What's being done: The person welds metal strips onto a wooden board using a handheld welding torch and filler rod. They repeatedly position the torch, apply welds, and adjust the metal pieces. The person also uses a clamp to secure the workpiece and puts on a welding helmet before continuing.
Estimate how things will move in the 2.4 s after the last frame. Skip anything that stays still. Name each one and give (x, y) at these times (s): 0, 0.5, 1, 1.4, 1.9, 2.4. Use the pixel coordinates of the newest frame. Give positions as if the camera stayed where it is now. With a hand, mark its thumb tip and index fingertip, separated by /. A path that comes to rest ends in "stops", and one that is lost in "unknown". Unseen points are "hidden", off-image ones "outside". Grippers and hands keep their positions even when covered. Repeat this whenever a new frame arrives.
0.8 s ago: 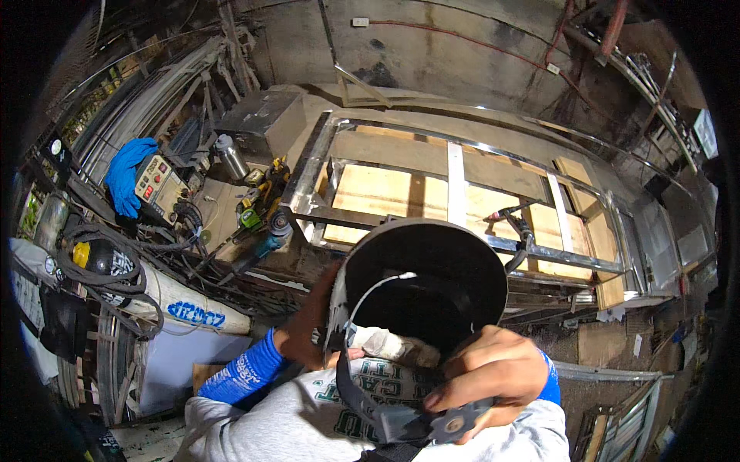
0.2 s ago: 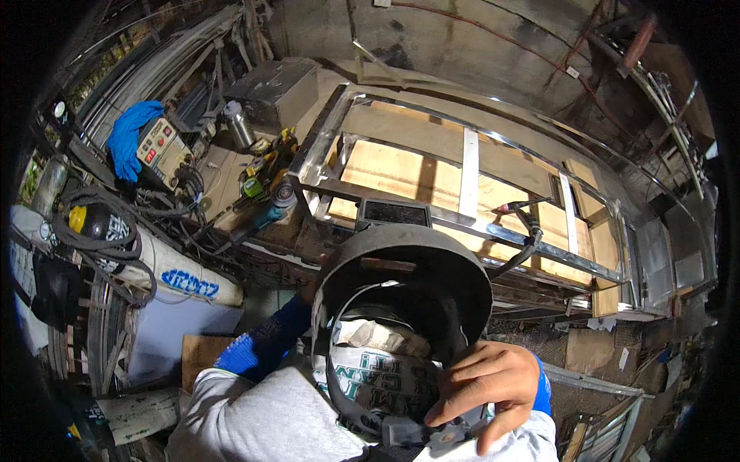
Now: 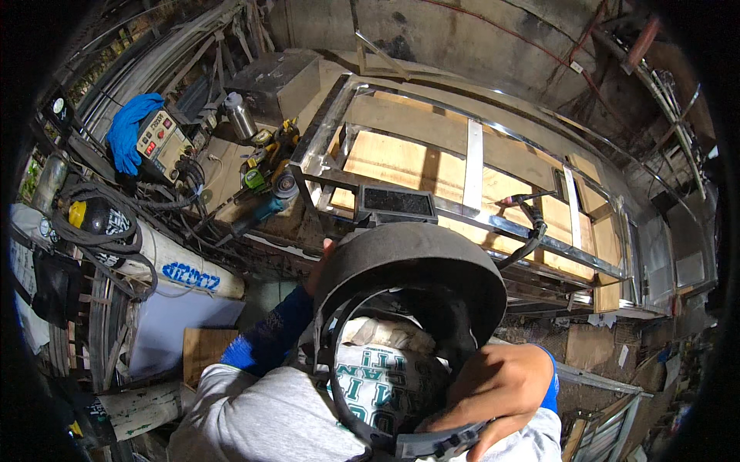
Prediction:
black welding helmet: (405, 310) (391, 305) (406, 302) (384, 249) (195, 290) (131, 307)
left hand: (367, 271)/(353, 230) (346, 324)/(348, 283) (350, 287)/(346, 264) (248, 171)/(285, 161) (193, 135)/(207, 178) (154, 175)/(156, 207)
right hand: outside/(435, 431) (427, 446)/(386, 411) (477, 432)/(447, 389) (682, 322)/(518, 165) (86, 331)/(213, 199) outside/(142, 400)

